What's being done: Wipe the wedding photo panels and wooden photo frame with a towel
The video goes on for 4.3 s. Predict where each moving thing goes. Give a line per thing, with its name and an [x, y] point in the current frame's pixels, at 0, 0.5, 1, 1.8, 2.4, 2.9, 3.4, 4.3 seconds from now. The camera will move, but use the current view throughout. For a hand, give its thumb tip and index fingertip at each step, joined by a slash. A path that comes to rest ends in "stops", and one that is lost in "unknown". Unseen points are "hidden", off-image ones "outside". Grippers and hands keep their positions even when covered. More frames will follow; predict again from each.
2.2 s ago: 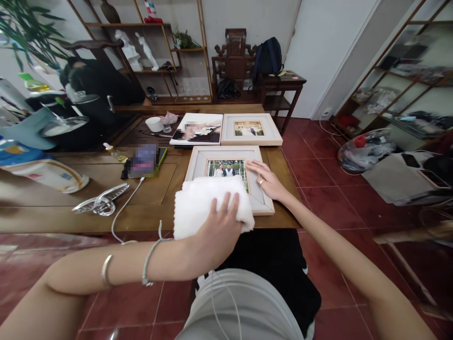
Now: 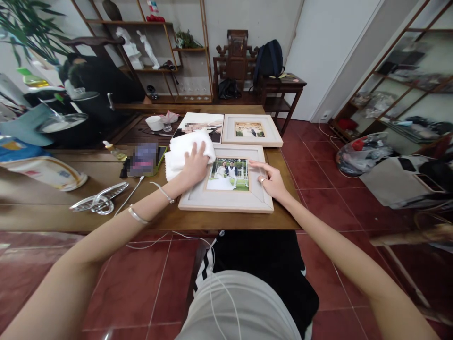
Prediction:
white towel: [190, 154] [223, 182] [227, 161] [218, 168] [225, 204] [172, 191] [172, 130] [183, 206]
left hand: [202, 164]/[207, 163] [239, 197]/[243, 195] [244, 178]/[248, 172] [237, 185]/[240, 180] [246, 229]/[250, 224] [182, 210]/[189, 213] [175, 157]/[186, 156] [184, 230]/[198, 230]

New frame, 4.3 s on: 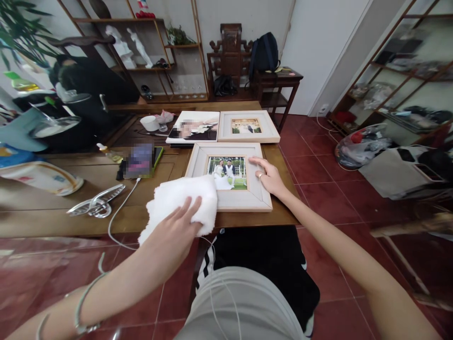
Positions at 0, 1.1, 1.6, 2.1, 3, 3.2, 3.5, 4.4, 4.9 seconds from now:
white towel: [180, 206] [190, 180] [193, 168] [199, 165] [202, 146] [206, 153] [208, 180] [216, 159] [222, 193]
left hand: [182, 229]/[197, 229] [204, 195]/[208, 195] [212, 176]/[215, 171] [216, 176]/[219, 173] [205, 158]/[217, 157] [214, 170]/[222, 169] [216, 201]/[224, 199] [229, 169]/[233, 170] [238, 209]/[241, 207]

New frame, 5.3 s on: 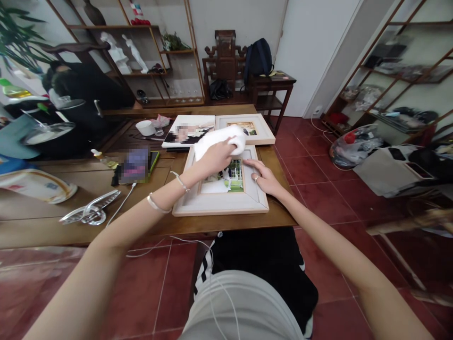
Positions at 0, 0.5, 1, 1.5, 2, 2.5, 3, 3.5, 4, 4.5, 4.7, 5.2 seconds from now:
white towel: [219, 143] [219, 152] [230, 194] [213, 158] [222, 206] [203, 173] [190, 128] [188, 152] [183, 192] [187, 159] [189, 148] [189, 182]
left hand: [229, 157]/[234, 157] [225, 163]/[231, 166] [245, 213]/[249, 211] [227, 169]/[235, 165] [236, 233]/[245, 229] [216, 187]/[223, 187] [199, 147]/[213, 143] [196, 163]/[203, 163] [191, 205]/[201, 207] [194, 172]/[204, 171] [198, 160]/[208, 157] [198, 193]/[208, 196]

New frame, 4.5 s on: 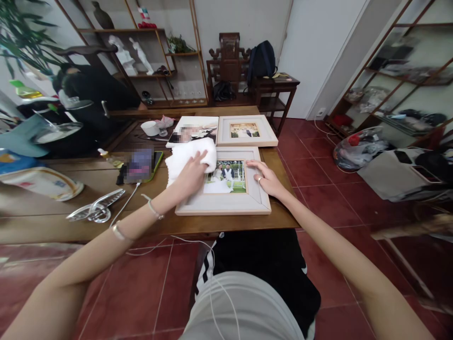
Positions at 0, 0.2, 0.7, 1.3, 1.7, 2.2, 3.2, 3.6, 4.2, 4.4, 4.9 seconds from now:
white towel: [190, 160] [192, 149] [192, 182] [194, 171] [198, 162] [201, 200] [179, 191] [223, 151] [192, 155] [185, 161] [180, 200]
left hand: [197, 172]/[207, 171] [201, 160]/[210, 158] [201, 193]/[211, 196] [203, 182]/[214, 179] [208, 172]/[217, 173] [209, 221]/[223, 216] [184, 192]/[194, 197] [228, 160]/[236, 161] [204, 163]/[209, 166] [197, 167]/[201, 172] [192, 216]/[201, 216]

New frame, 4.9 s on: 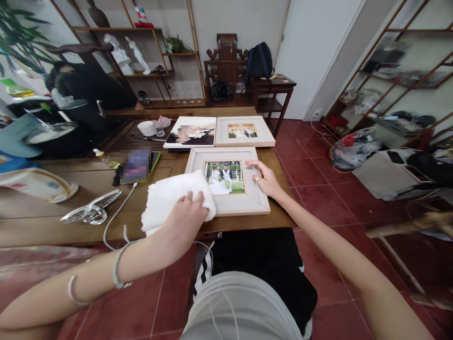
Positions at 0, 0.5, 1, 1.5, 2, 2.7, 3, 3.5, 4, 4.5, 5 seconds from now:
white towel: [178, 200] [196, 156] [205, 198] [211, 160] [218, 185] [226, 171] [216, 200] [231, 134] [212, 157] [181, 169] [180, 191]
left hand: [190, 216]/[199, 216] [206, 165]/[213, 164] [215, 222]/[225, 216] [222, 170]/[230, 168] [232, 199]/[240, 196] [240, 186]/[245, 185] [230, 224]/[235, 222] [234, 157]/[242, 156] [224, 167]/[230, 167] [195, 179]/[197, 182] [193, 206]/[199, 207]
right hand: [255, 178]/[246, 166] [254, 178]/[246, 167] [255, 178]/[246, 167] [254, 178]/[245, 167] [253, 176]/[243, 161] [254, 172]/[246, 157] [252, 176]/[241, 165] [253, 178]/[240, 169] [254, 178]/[241, 168] stops

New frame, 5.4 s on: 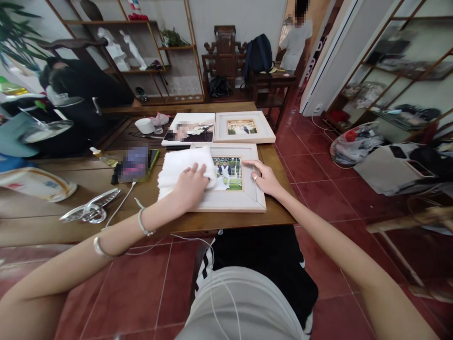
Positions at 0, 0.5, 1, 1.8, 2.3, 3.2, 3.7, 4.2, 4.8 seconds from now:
white towel: [186, 171] [228, 194] [172, 193] [191, 170] [195, 177] [205, 196] [209, 154] [215, 199] [213, 156]
left hand: [198, 186]/[204, 186] [249, 212]/[250, 203] [185, 210]/[194, 208] [203, 184]/[209, 184] [207, 191]/[216, 187] [214, 217]/[225, 213] [222, 167]/[230, 164] [231, 222]/[236, 218] [226, 169]/[234, 164]

